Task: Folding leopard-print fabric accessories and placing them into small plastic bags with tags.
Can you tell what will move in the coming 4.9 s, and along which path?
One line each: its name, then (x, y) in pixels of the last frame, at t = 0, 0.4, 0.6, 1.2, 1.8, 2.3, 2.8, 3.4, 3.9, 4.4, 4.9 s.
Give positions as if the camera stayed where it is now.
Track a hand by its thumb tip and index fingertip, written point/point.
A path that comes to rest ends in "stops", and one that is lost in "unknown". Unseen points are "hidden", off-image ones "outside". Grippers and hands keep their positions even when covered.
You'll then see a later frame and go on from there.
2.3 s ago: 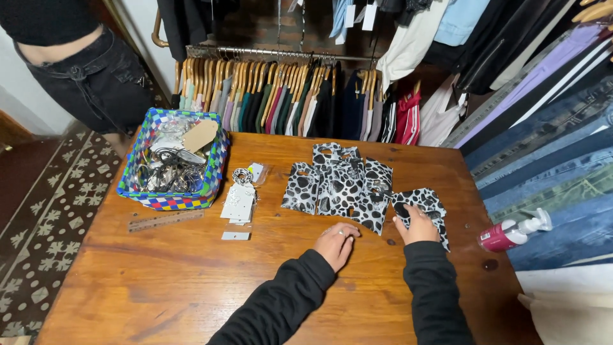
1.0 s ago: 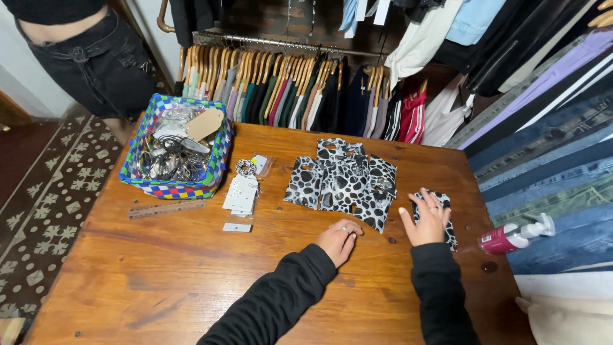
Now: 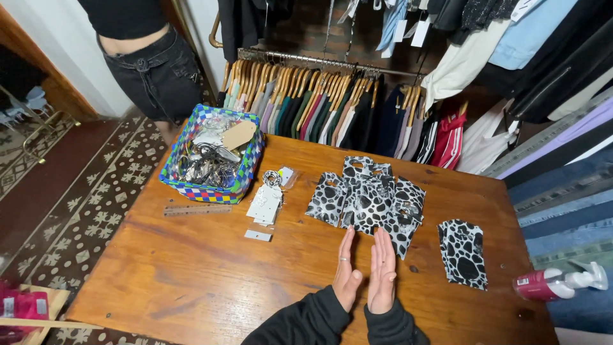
leopard-print plastic bag: (409, 201) (409, 201) (409, 201) (409, 201) (409, 201) (409, 201) (407, 201) (374, 226) (363, 238) (364, 237) (361, 245)
clear packet with earrings on white card: hidden hidden hidden hidden hidden hidden hidden hidden hidden (391, 239) (384, 220)
left hand: (356, 272)/(351, 231) (351, 279)/(350, 226) (347, 277)/(350, 225) (354, 280)/(352, 227) (353, 266)/(352, 226) (350, 266)/(352, 227) (354, 258)/(360, 229) (360, 243)/(346, 220) (343, 236)/(342, 230) (325, 231)/(333, 226) (350, 241)/(338, 216)
right hand: (394, 274)/(386, 232) (393, 276)/(388, 232) (391, 279)/(389, 233) (386, 279)/(392, 234) (385, 274)/(389, 234) (385, 274)/(389, 235) (400, 225)/(408, 212) (403, 236)/(400, 223) (385, 243)/(385, 230) (402, 240)/(401, 240) (396, 241)/(405, 231)

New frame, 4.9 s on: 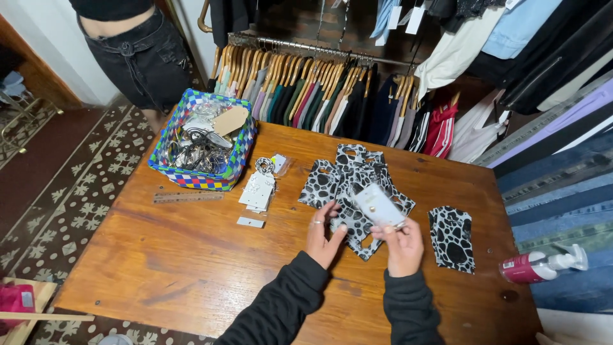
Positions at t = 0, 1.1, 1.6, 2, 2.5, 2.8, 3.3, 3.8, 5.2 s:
leopard-print plastic bag: (355, 230) (354, 234) (376, 220) (455, 228) stops
leopard-print plastic bag: (398, 201) (398, 201) (398, 201) (398, 201) (393, 211) (380, 208) (359, 217) (356, 225) (343, 246)
clear packet with earrings on white card: (377, 207) (290, 188) stops
left hand: (344, 226)/(333, 202) (339, 222)/(325, 212) (354, 229)/(352, 229) (360, 236)/(358, 233) (353, 231)/(351, 226) (351, 215)/(365, 222) (348, 229)/(347, 217) (334, 217)/(331, 210) (362, 240)/(365, 215)
right hand: (389, 227)/(398, 216) (368, 236)/(373, 235) (376, 220)/(386, 210) (454, 224)/(490, 213) (371, 229)/(386, 207) (383, 222)/(384, 210) (379, 219)/(387, 204) (388, 225)/(379, 218) (371, 230)/(367, 215)

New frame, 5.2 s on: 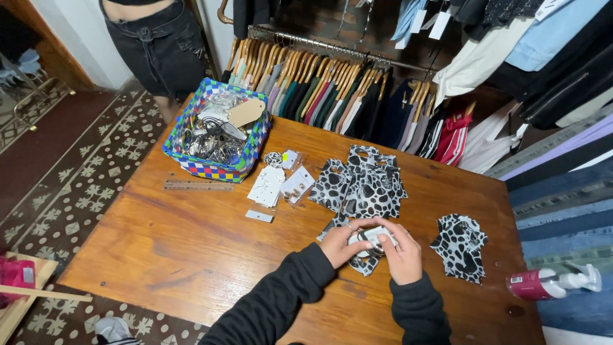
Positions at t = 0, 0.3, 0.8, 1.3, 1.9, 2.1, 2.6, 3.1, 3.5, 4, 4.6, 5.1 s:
leopard-print plastic bag: (351, 251) (351, 251) (349, 246) (378, 234) (467, 244) stops
leopard-print plastic bag: (374, 195) (374, 195) (374, 195) (374, 195) (374, 195) (374, 195) (377, 203) (372, 218) (376, 222) (369, 225) (420, 209) (469, 213)
white card with black cord necklace: (374, 239) (316, 185) (268, 186) (273, 188) stops
clear packet with gold jewelry: hidden hidden hidden hidden hidden hidden hidden hidden hidden (347, 221) (348, 215) (283, 176)
left hand: (371, 244)/(375, 220) (313, 189)/(308, 175) (311, 191)/(301, 171) (355, 234)/(353, 226) (351, 227)/(353, 218) (348, 224)/(351, 215) (350, 217)/(341, 197) (343, 214)/(347, 212) (351, 227)/(351, 219) (343, 227)/(344, 225) (332, 208)/(326, 207) (285, 167)/(275, 149)
right hand: (381, 234)/(377, 220) (389, 233)/(381, 226) (366, 255)/(373, 245) (379, 241)/(398, 218) (437, 235)/(454, 226) (390, 215)/(404, 207) (376, 216)/(388, 210) (397, 218)/(399, 215) (400, 216)/(394, 214) (394, 217)/(389, 217) (448, 219)/(456, 213) (491, 230)/(499, 222)

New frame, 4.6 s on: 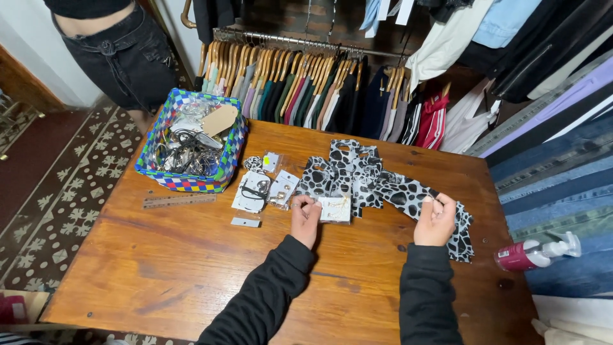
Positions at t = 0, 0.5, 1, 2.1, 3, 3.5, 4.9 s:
leopard-print plastic bag: (402, 194) (449, 192) (449, 220) (461, 230) hidden hidden hidden
leopard-print plastic bag: hidden (344, 193) (349, 194) (411, 212) (444, 228) (444, 228) hidden
leopard-print plastic bag: hidden (369, 188) (369, 188) (369, 188) (369, 191) (362, 201) (445, 219)
clear packet with gold jewelry: (333, 208) (262, 178) (268, 184) stops
left hand: (316, 203)/(311, 203) (264, 167)/(252, 151) (347, 203)/(347, 194) (359, 235)/(357, 209) (359, 227)/(356, 209) (345, 209)/(329, 190) (318, 173)/(318, 168)
right hand: (431, 200)/(437, 194) (471, 206)/(477, 197) (431, 223)/(437, 208) (418, 210)/(427, 210) (365, 206)/(386, 199) (386, 197)/(390, 191) (445, 229)/(441, 231)

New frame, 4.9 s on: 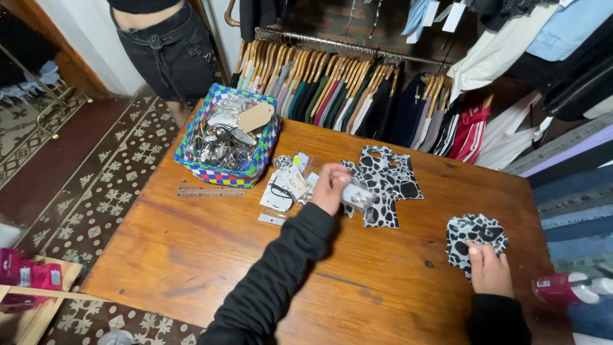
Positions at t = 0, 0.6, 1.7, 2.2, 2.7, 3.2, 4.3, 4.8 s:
leopard-print plastic bag: (379, 204) (379, 204) (392, 220) (392, 218) (455, 205) (489, 225) (475, 245) (475, 245)
leopard-print plastic bag: (349, 176) (349, 176) (349, 176) (349, 176) (349, 176) (349, 176) (368, 192) (377, 220)
clear packet with jewelry card: (356, 196) (313, 169) (306, 165) (306, 165) (306, 165) hidden hidden hidden
jewelry packet with yellow sticker: hidden hidden hidden hidden (381, 230) (295, 170) (307, 172) (307, 172)
left hand: (345, 176)/(345, 171) (300, 164)/(304, 155) (366, 215)/(377, 219) (372, 224)/(375, 219) (375, 231)/(367, 217) (294, 186)/(302, 173) (371, 198)/(354, 154) (345, 193)/(363, 194)
right hand: (474, 247)/(469, 248) (398, 230)/(401, 212) (413, 207)/(411, 198) (409, 201)/(411, 199) (486, 204)/(500, 205) (480, 239)/(482, 238) (381, 234)/(394, 211) (404, 220)/(406, 215)

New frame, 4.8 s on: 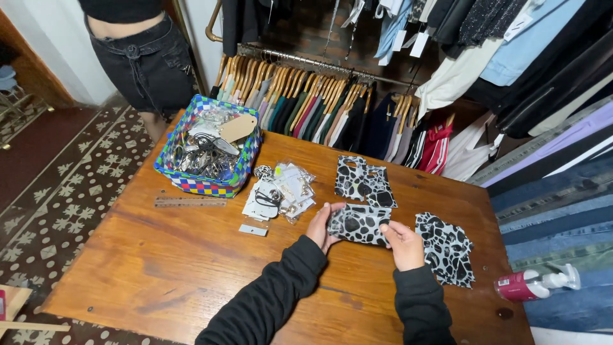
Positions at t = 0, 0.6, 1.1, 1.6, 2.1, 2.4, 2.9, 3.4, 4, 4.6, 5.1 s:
leopard-print plastic bag: (360, 225) (367, 219) (371, 224) (376, 226) (378, 234) (388, 231) (449, 223) (447, 236) (456, 237) stops
leopard-print plastic bag: (351, 177) (351, 177) (351, 177) (351, 177) (351, 177) (351, 177) (351, 177) (351, 177) (351, 176) (353, 201) (348, 229)
small clear jewelry packet: hidden hidden hidden hidden hidden (353, 242) (271, 177) (273, 180) stops
left hand: (327, 202)/(345, 203) (337, 214)/(350, 218) (356, 233)/(359, 224) (355, 232)/(350, 218) (364, 251)/(357, 230) (358, 241)/(355, 233) (286, 179)/(275, 172) (288, 183)/(282, 167) (354, 194)/(353, 188) (350, 218)/(350, 209) (335, 228)/(326, 214)
right hand: (383, 227)/(384, 223) (386, 209)/(381, 211) (398, 206)/(390, 212) (408, 213)/(398, 217) (400, 219)/(391, 218) (415, 220)/(407, 217) (468, 242)/(462, 235) (430, 235)/(435, 221) (413, 224)/(419, 214) (362, 218)/(361, 213) (392, 227)/(384, 224)

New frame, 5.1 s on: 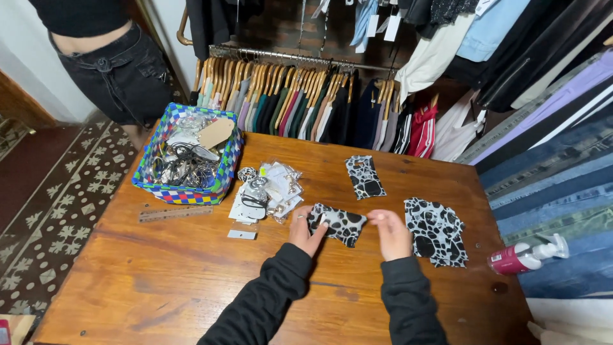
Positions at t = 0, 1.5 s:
right hand: (381, 216)/(373, 214) (352, 230)/(355, 220)

